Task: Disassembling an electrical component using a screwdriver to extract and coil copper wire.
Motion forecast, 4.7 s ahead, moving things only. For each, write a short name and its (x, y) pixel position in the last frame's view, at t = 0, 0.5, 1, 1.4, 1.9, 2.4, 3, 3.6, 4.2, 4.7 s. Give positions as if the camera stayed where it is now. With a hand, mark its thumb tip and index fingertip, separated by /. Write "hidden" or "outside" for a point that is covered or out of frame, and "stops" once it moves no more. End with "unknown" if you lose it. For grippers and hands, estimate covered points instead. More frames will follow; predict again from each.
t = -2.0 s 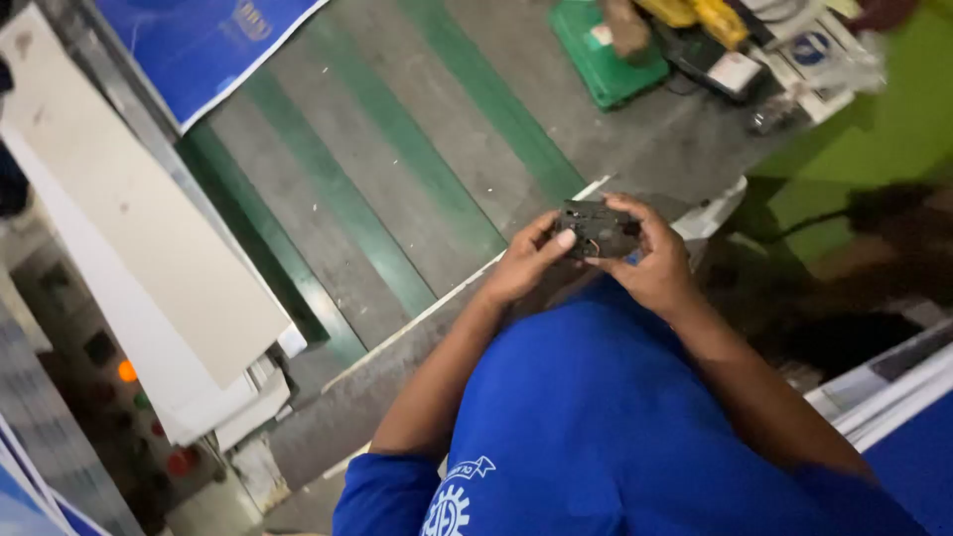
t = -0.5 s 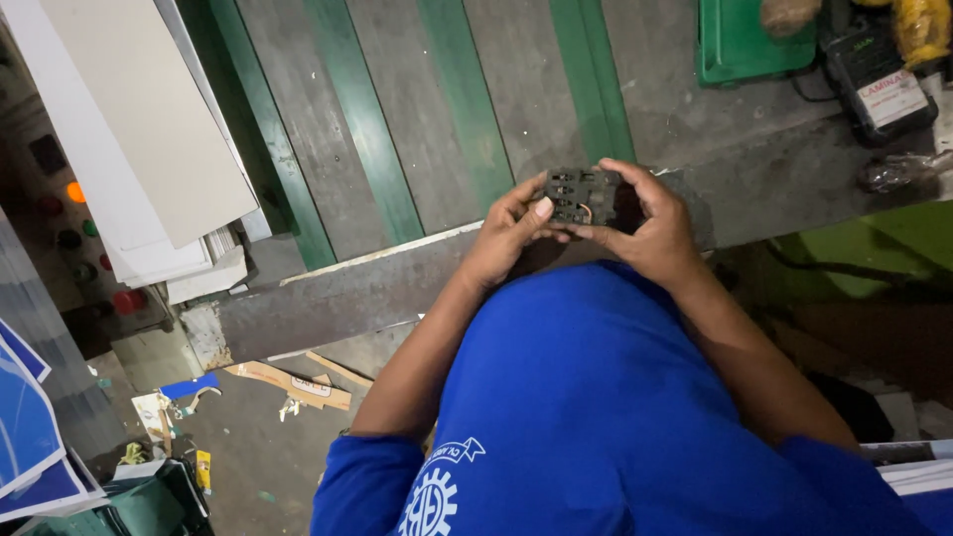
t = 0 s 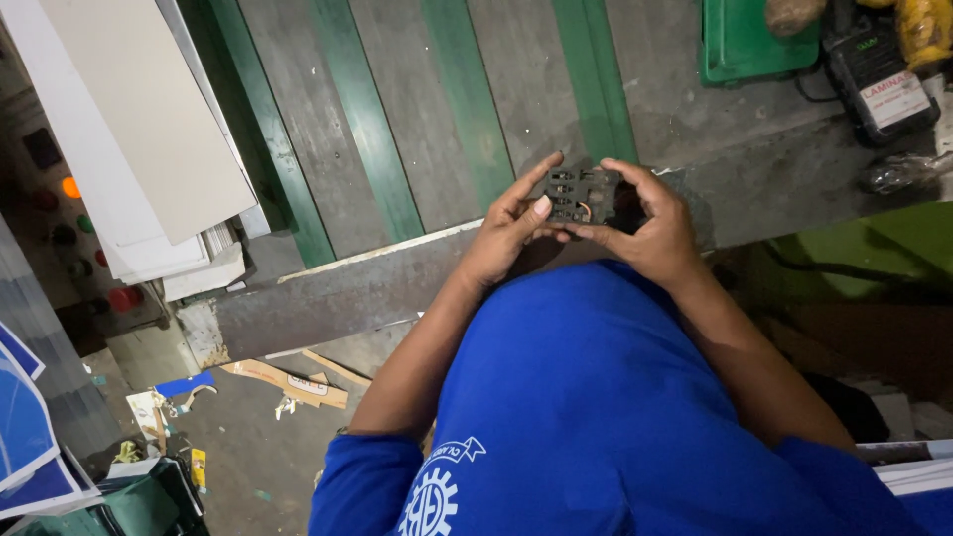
black electrical contactor block: (582, 197) (584, 198) (585, 201) (584, 203) (574, 204) (569, 206) (570, 205) (564, 200) stops
left hand: (550, 200)/(557, 157) (554, 207)/(560, 157) (561, 230)/(560, 158) (559, 229)/(561, 161) (530, 195)/(558, 173) (524, 191)/(561, 176) (540, 205)/(557, 178) (536, 214)/(533, 148) (540, 207)/(549, 162) (532, 197)/(552, 167)
right hand: (581, 229)/(605, 163) (585, 232)/(600, 163) (584, 236)/(604, 167) (585, 239)/(607, 170) (587, 254)/(600, 166) (587, 239)/(595, 169) (602, 227)/(596, 159) (596, 225)/(607, 189) (598, 220)/(601, 199) (583, 228)/(588, 198)

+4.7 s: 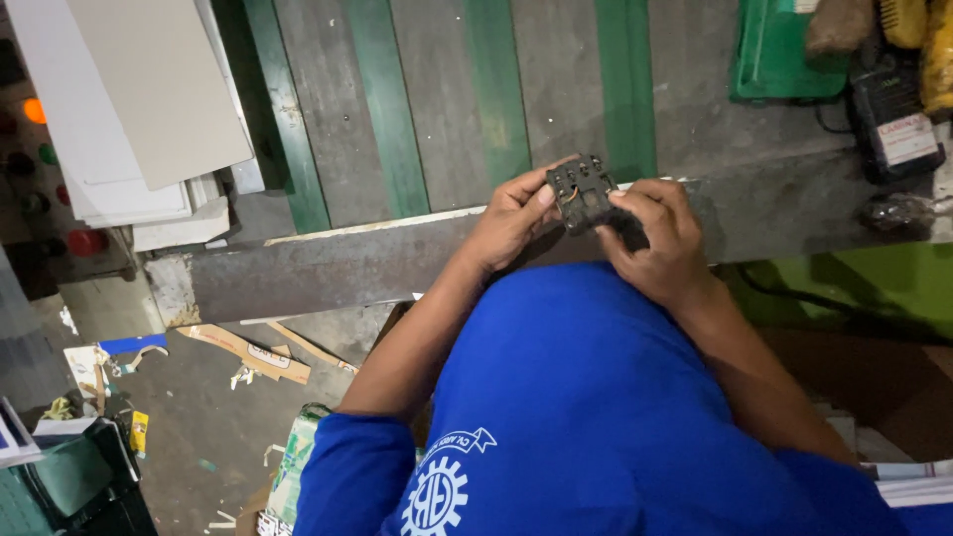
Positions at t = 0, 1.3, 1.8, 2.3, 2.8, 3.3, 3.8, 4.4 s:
black electrical contactor block: (582, 194) (598, 192) (592, 189) (587, 193) (588, 192) (582, 207) (563, 183) (542, 182)
yellow-handled screwdriver: (938, 63) (938, 63) (938, 63) (938, 63) (938, 63) (938, 63) outside outside
left hand: (554, 187)/(574, 160) (565, 212)/(580, 164) (555, 194)/(586, 184) (552, 185)/(577, 210) (550, 191)/(574, 206) (544, 223)/(576, 174) (550, 202)/(571, 149) (524, 189)/(556, 144)
right hand: (602, 225)/(617, 195) (597, 231)/(617, 155) (600, 211)/(619, 148) (611, 223)/(620, 152) (610, 215)/(613, 151) (604, 229)/(590, 165) (930, 62)/outside outside

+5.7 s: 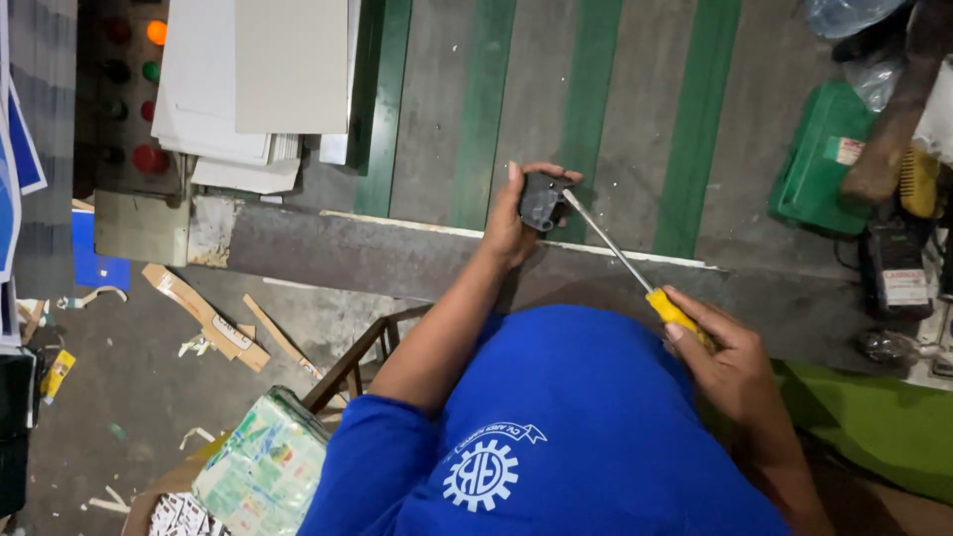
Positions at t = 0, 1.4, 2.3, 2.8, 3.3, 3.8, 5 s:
black electrical contactor block: (543, 201) (553, 217) (555, 218) (555, 220) stops
yellow-handled screwdriver: (658, 301) (672, 307) (666, 310) (667, 314) (670, 311) (662, 320) (668, 324)
left hand: (510, 165)/(557, 171) (537, 175)/(573, 191) (541, 175)/(577, 193) (541, 177)/(578, 194) (531, 179)/(585, 199) (532, 177)/(589, 206) (542, 186)/(583, 192)
right hand: (671, 329)/(670, 289) (679, 343)/(686, 296) (667, 343)/(677, 300) (678, 345)/(674, 308) (678, 343)/(683, 303) (674, 352)/(675, 310) (675, 362)/(683, 314)

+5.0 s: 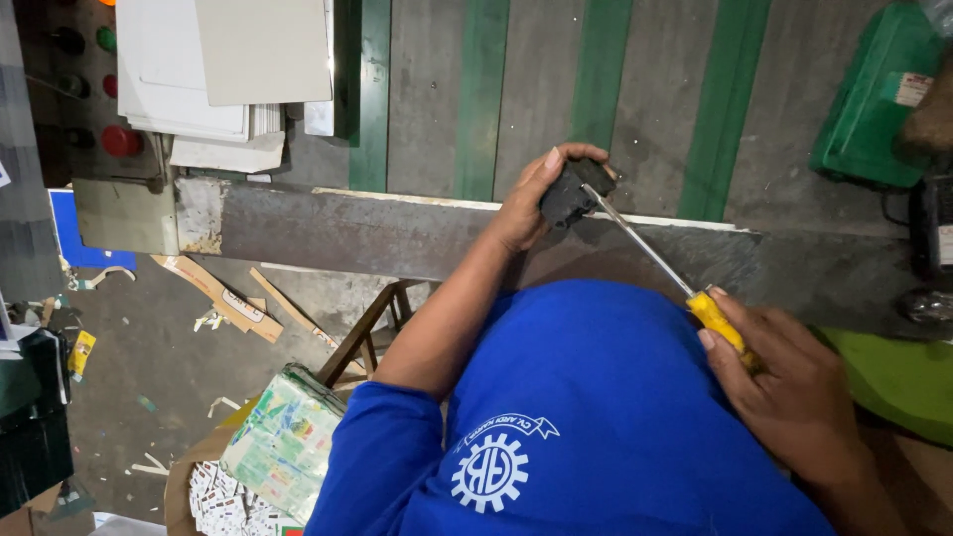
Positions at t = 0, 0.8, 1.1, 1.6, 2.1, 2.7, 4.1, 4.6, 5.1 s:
black electrical contactor block: (575, 192) (582, 201) (588, 210) (585, 199) (590, 206) (606, 194) (603, 205) (572, 169) (572, 180)
yellow-handled screwdriver: (698, 302) (702, 302) (708, 313) (714, 293) (709, 298) (702, 311) (638, 205) (769, 258) (726, 244)
left hand: (554, 151)/(600, 154) (578, 165)/(606, 172) (596, 176)/(614, 186) (586, 161)/(610, 177) (593, 173)/(611, 182) (598, 183)/(603, 176) (608, 173)/(615, 176) (557, 140)/(578, 125) (555, 156)/(578, 127)
right hand: (705, 342)/(715, 290) (704, 337)/(718, 291) (708, 337)/(692, 306) (733, 311)/(718, 285) (713, 309)/(703, 313) (690, 271)/(657, 284) (640, 212)/(632, 210) (864, 187)/(834, 195) (718, 276)/(729, 217)

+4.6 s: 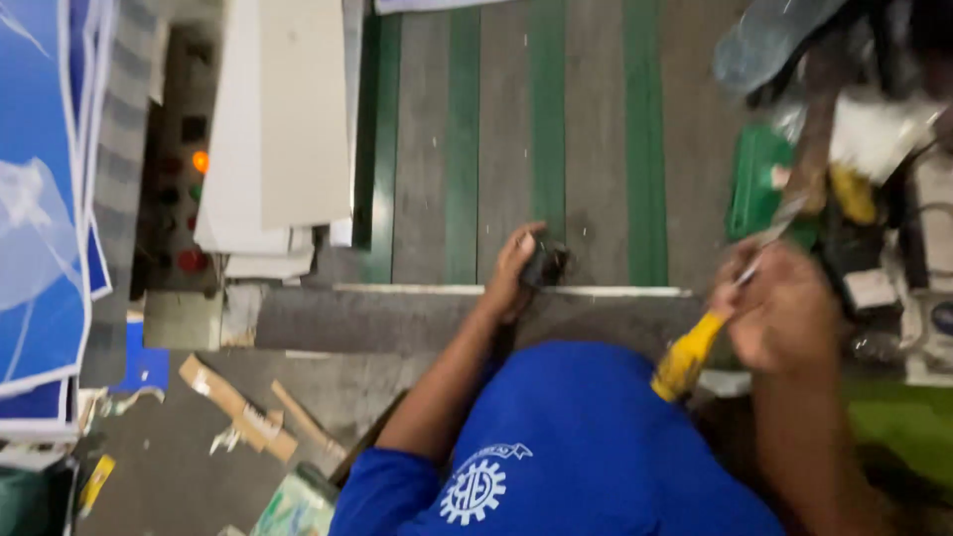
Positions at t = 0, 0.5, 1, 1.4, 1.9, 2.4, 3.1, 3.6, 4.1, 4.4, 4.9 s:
black electrical contactor block: (543, 262) (540, 268) (540, 268) (544, 271) (547, 274) (550, 277) (549, 278) (554, 280) (559, 283) stops
yellow-handled screwdriver: (715, 319) (675, 310) (637, 345) (659, 347) (665, 344) (670, 335) (669, 333) (652, 327) (646, 319) (658, 325) (649, 328)
left hand: (527, 240)/(545, 228) (522, 250)/(541, 228) (520, 246)/(546, 237) (529, 249)/(550, 239) (540, 254)/(556, 244) (551, 258)/(563, 248) (557, 262)/(566, 249) (562, 266)/(568, 252) (566, 267)/(571, 254) stops
right hand: (770, 253)/(749, 262) (672, 336)/(674, 288) (644, 366)/(636, 328) (676, 357)/(654, 344) (681, 350)/(658, 344) (682, 343)/(657, 334) (656, 344)/(667, 321) (650, 332)/(651, 328) (626, 313)/(629, 313) (615, 306)/(616, 305) (595, 305)/(604, 300)

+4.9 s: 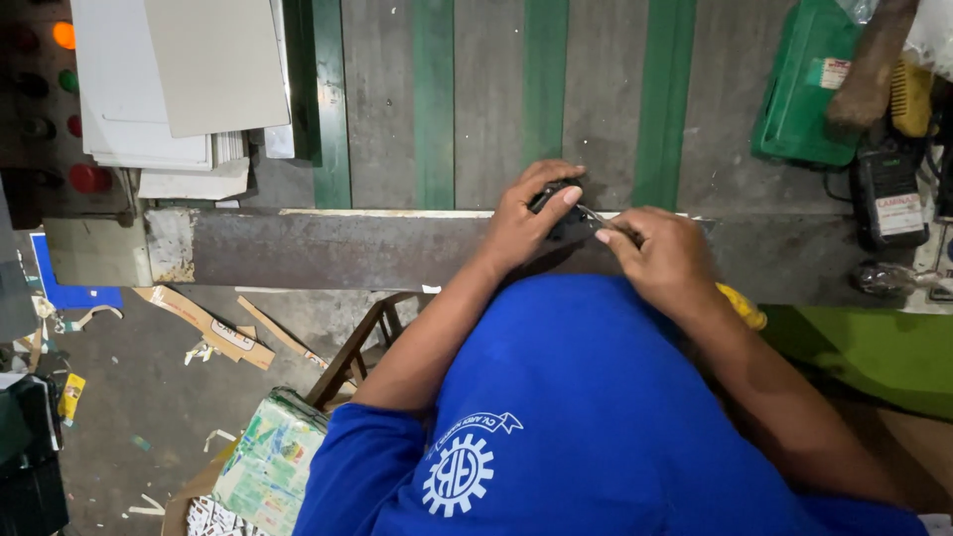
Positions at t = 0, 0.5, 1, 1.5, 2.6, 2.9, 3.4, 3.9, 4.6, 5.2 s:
black electrical contactor block: (563, 210) (563, 212) (564, 212) (569, 203) (518, 173) (525, 161) (528, 155) (531, 157) (542, 157) (532, 156)
left hand: (575, 194)/(579, 173) (572, 193)/(576, 172) (571, 192)/(576, 171) (570, 193)/(576, 169) (474, 141)/(532, 135) (480, 143)/(543, 140) (477, 142)/(540, 138) (494, 146)/(528, 124) (507, 154)/(521, 128) (507, 147)/(542, 140)
right hand: (602, 234)/(612, 227) (593, 231)/(602, 222) (593, 230)/(603, 215) (586, 214)/(593, 193) (651, 269)/(654, 222) (649, 287)/(643, 256) (641, 282)/(642, 250) (640, 284)/(638, 254) (638, 283)/(637, 249) (646, 296)/(648, 247)

